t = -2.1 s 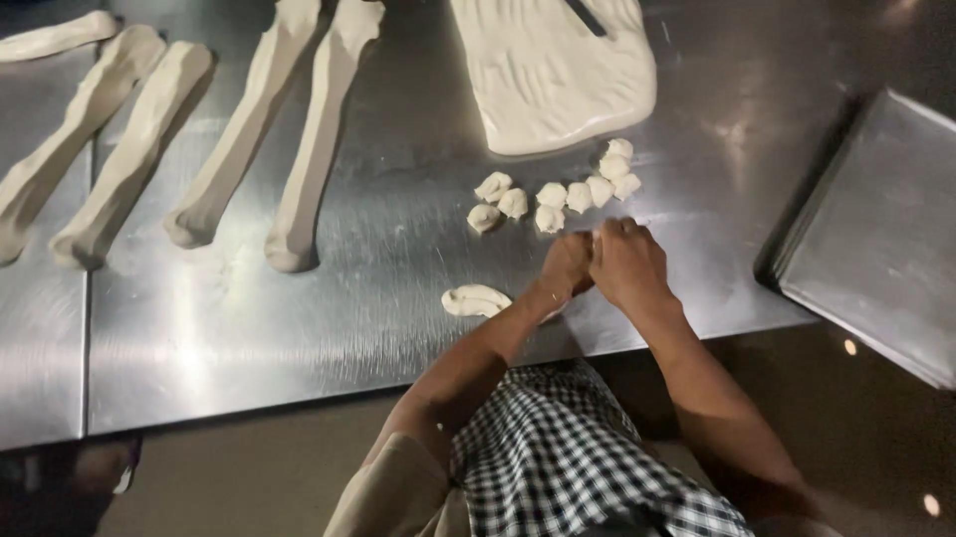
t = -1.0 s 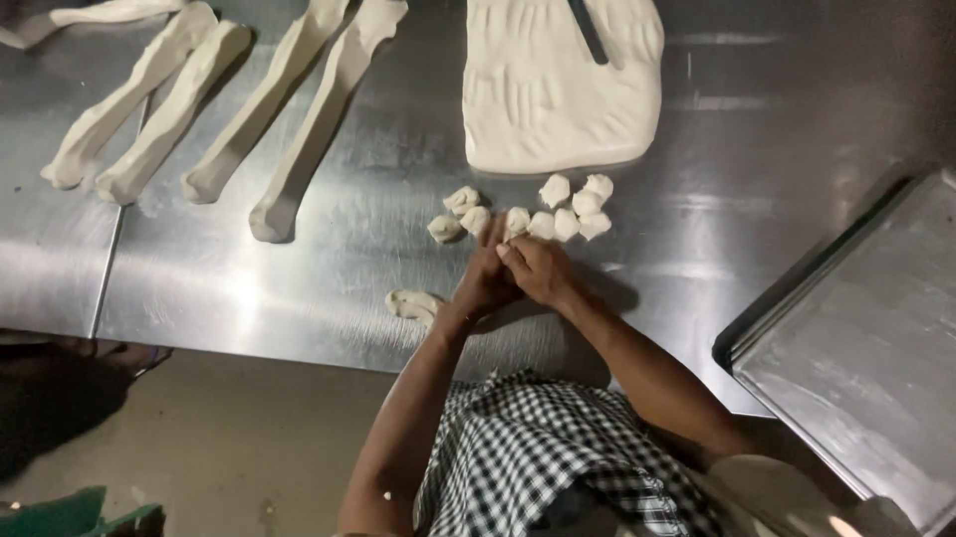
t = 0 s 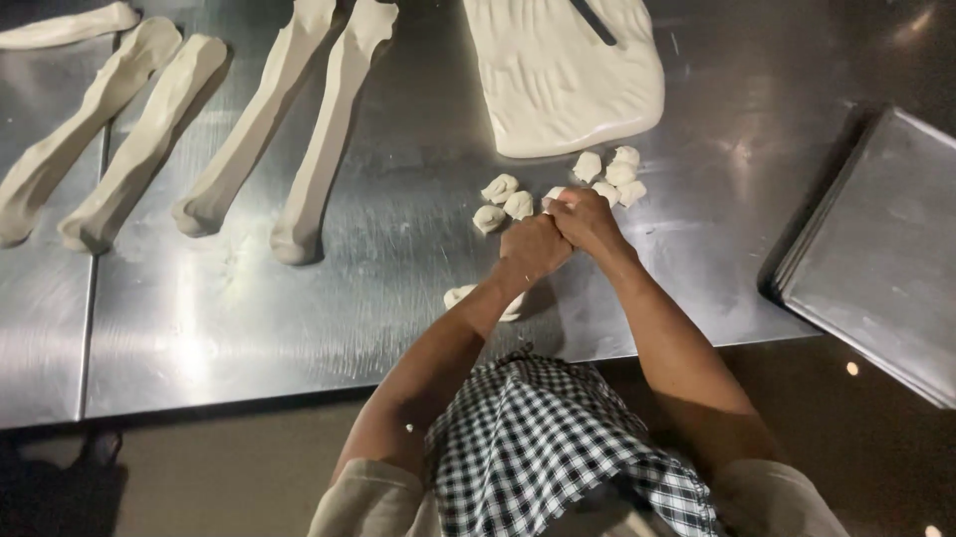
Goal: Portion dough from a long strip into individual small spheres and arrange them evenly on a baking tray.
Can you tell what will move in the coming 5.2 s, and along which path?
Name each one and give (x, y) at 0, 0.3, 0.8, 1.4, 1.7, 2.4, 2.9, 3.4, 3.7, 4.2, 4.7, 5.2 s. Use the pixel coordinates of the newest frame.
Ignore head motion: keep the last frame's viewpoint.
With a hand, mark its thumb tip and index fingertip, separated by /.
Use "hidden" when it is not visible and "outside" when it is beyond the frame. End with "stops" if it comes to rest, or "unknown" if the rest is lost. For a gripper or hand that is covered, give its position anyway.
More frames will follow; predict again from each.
short dough strip: (481, 300) (494, 296) (494, 295) (480, 292) (475, 297) (493, 301) (469, 300) (486, 295) (467, 293) stops
small dough piece: hidden (529, 278) (570, 171) stops
small dough piece: hidden hidden hidden hidden hidden hidden hidden (578, 320) (554, 180) (547, 184) stops
left hand: (571, 232)/(552, 234) (526, 240)/(517, 233) (556, 251)/(535, 200) (563, 235)/(547, 240) (541, 236)/(524, 234) (540, 273)/(509, 194) (561, 261)/(547, 259) (503, 243)/(486, 252) (520, 266)/(512, 218) (542, 285)/(534, 279) (545, 280)/(534, 267) (522, 282)/(511, 227)
right hand: (550, 202)/(556, 209) (504, 258)/(513, 264) (540, 224)/(541, 219) (546, 202)/(555, 209) (541, 219)/(550, 230) (532, 249)/(534, 246) (548, 224)/(556, 231) (551, 294)/(557, 288) (547, 218)/(557, 183) (530, 260)/(534, 253) (539, 248)/(543, 265) (521, 236)/(537, 200)

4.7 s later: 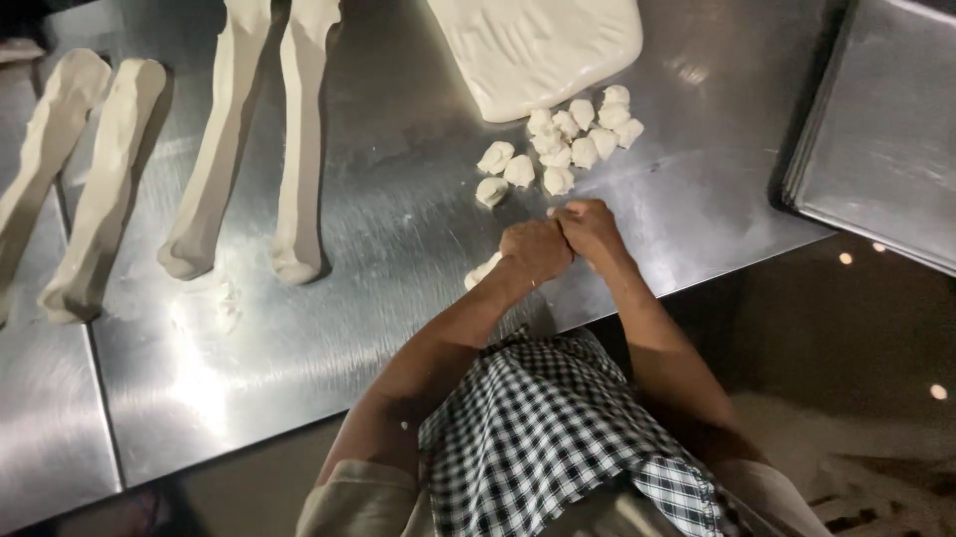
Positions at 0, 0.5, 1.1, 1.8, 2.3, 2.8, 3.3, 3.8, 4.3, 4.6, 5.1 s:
short dough strip: (484, 272) (483, 274) (483, 277) (476, 279) (528, 272) (507, 286) (544, 227) (580, 271) (575, 261) (546, 256) (499, 248)
small dough ball: hidden hidden hidden hidden hidden hidden (636, 356) (595, 187) stops
small dough piece: hidden hidden hidden (601, 366) (538, 205) stops
left hand: (565, 242)/(549, 232) (539, 249)/(517, 196) (543, 245)/(531, 242) (514, 241)/(473, 224) (532, 280)/(522, 228) (562, 252)/(551, 254) (562, 234)/(543, 241) (586, 270)/(561, 217) (599, 277)/(582, 270) (583, 283)/(569, 274) (522, 261)/(494, 260)
right hand: (552, 211)/(559, 227) (542, 203)/(551, 161) (538, 231)/(542, 229) (519, 356)/(533, 342) (528, 260)/(534, 254) (556, 220)/(564, 227) (626, 346)/(628, 341) (578, 248)/(577, 250) (575, 252)/(589, 252) (569, 247)/(585, 254) (560, 394)/(565, 373)

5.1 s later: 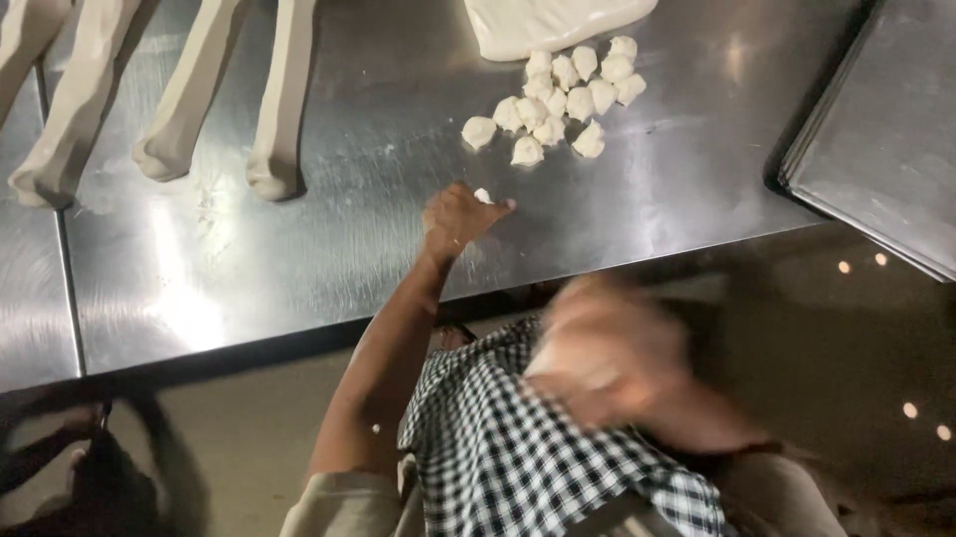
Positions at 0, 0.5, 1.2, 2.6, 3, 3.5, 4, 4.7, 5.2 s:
short dough strip: (482, 197) (568, 215) hidden hidden hidden hidden hidden hidden hidden
small dough ball: (589, 140) (589, 140) (589, 140) (589, 140) (589, 140) (589, 140) (589, 140) (589, 140) (600, 158)
small dough ball: (560, 365) (570, 173) (570, 173) (570, 173) (570, 173) (570, 173) (570, 173) (570, 173) (566, 230)
left hand: (504, 213)/(477, 209) (566, 221)/(548, 182) (536, 219)/(525, 224) (283, 155)/(254, 156) (311, 182)/(264, 157) (424, 64)/(427, 74) (568, 136)/(576, 130) (696, 186)/(690, 165) (574, 215)/(562, 202)
right hand: (499, 324)/(509, 306) (566, 216)/(557, 199) (541, 189)/(539, 198) (505, 252)/(502, 241) (518, 255)/(512, 243) (475, 229)/(465, 170) (917, 234)/(929, 241) (880, 193)/(884, 172) (602, 175)/(594, 151)

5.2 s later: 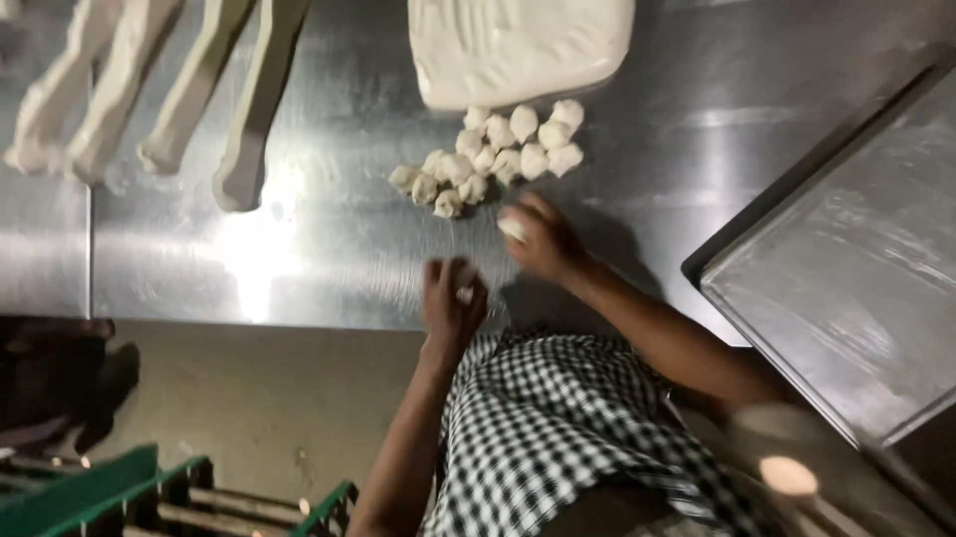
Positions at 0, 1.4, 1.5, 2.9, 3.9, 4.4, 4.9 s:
small dough ball: (512, 228) hidden hidden hidden (592, 282) (604, 274) (617, 265)
left hand: (475, 281)/(464, 266) (545, 232)/(535, 216) (550, 246)/(540, 228) (540, 234)/(529, 223) (518, 280)/(505, 263) (548, 234)/(537, 219) (550, 230)/(543, 214)
right hand: (519, 243)/(509, 220) (569, 212)/(581, 204) (563, 223)/(572, 217) (572, 216)/(585, 203) (584, 268)/(587, 253) (590, 201)/(600, 196) (624, 193)/(632, 188)

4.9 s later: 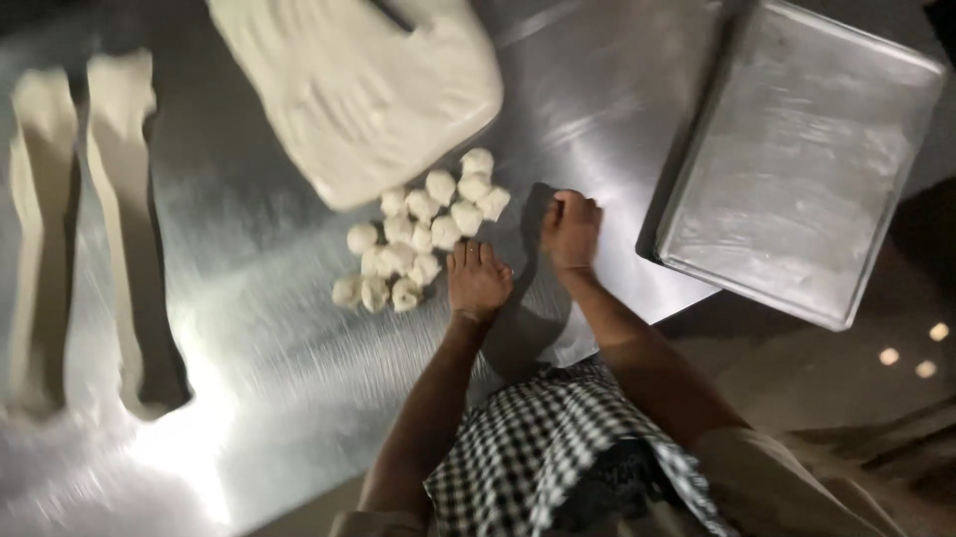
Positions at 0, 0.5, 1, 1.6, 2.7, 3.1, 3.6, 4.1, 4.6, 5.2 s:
small dough ball: (584, 273) (593, 259) (867, 285) (846, 166) (823, 129) stops
small dough ball: hidden (531, 257) (820, 91) (837, 80) stops
small dough piece: (493, 203) (493, 203) (493, 203) (493, 203) (493, 206) (555, 293) (576, 282) hidden hidden (569, 271)
small dough piece: (475, 186) (475, 186) (475, 186) (475, 186) (475, 186) (472, 183) hidden hidden hidden (488, 328)
left hand: (503, 266)/(491, 255) (540, 265)/(547, 238) (808, 112)/(815, 79) (747, 120)/(764, 67) (459, 279)/(451, 259) (496, 206)/(494, 179) (461, 344)/(444, 325) (493, 357)/(485, 353) (499, 283)/(481, 283) (500, 324)/(481, 303)
right hand: (550, 205)/(555, 198) (580, 264)/(583, 238) (831, 290)/(826, 276) (809, 189)/(833, 156) (500, 222)/(505, 187) (561, 299)/(550, 288) (570, 288)/(576, 272) (563, 322)/(571, 314) (528, 270)/(542, 263) (567, 280)/(567, 277)

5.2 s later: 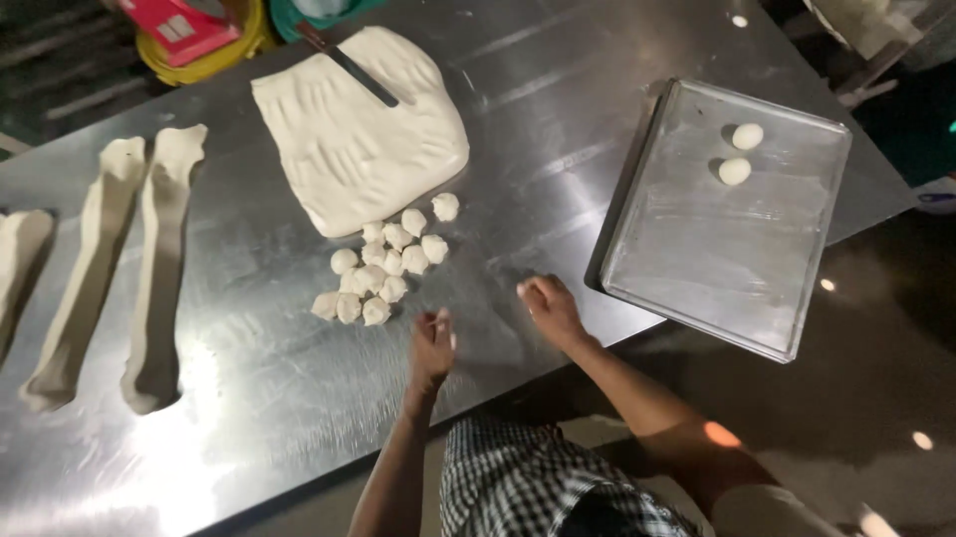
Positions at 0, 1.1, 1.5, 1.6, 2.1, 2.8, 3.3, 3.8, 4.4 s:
small dough piece: (523, 289) hidden hidden hidden hidden hidden hidden (545, 306) hidden
left hand: (460, 335)/(443, 316) (441, 318)/(426, 309) (472, 326)/(458, 317) (464, 348)/(451, 332) (476, 286)/(458, 276) (478, 284)/(460, 275) (454, 312)/(442, 301) (470, 336)/(460, 324) (491, 319)/(480, 306)
right hand: (519, 295)/(521, 294) (525, 288)/(531, 270) (510, 307)/(511, 300) (540, 312)/(540, 305) (506, 254)/(510, 249) (509, 255)/(516, 250) (532, 265)/(532, 256) (540, 299)/(538, 286) (522, 273)/(524, 262)

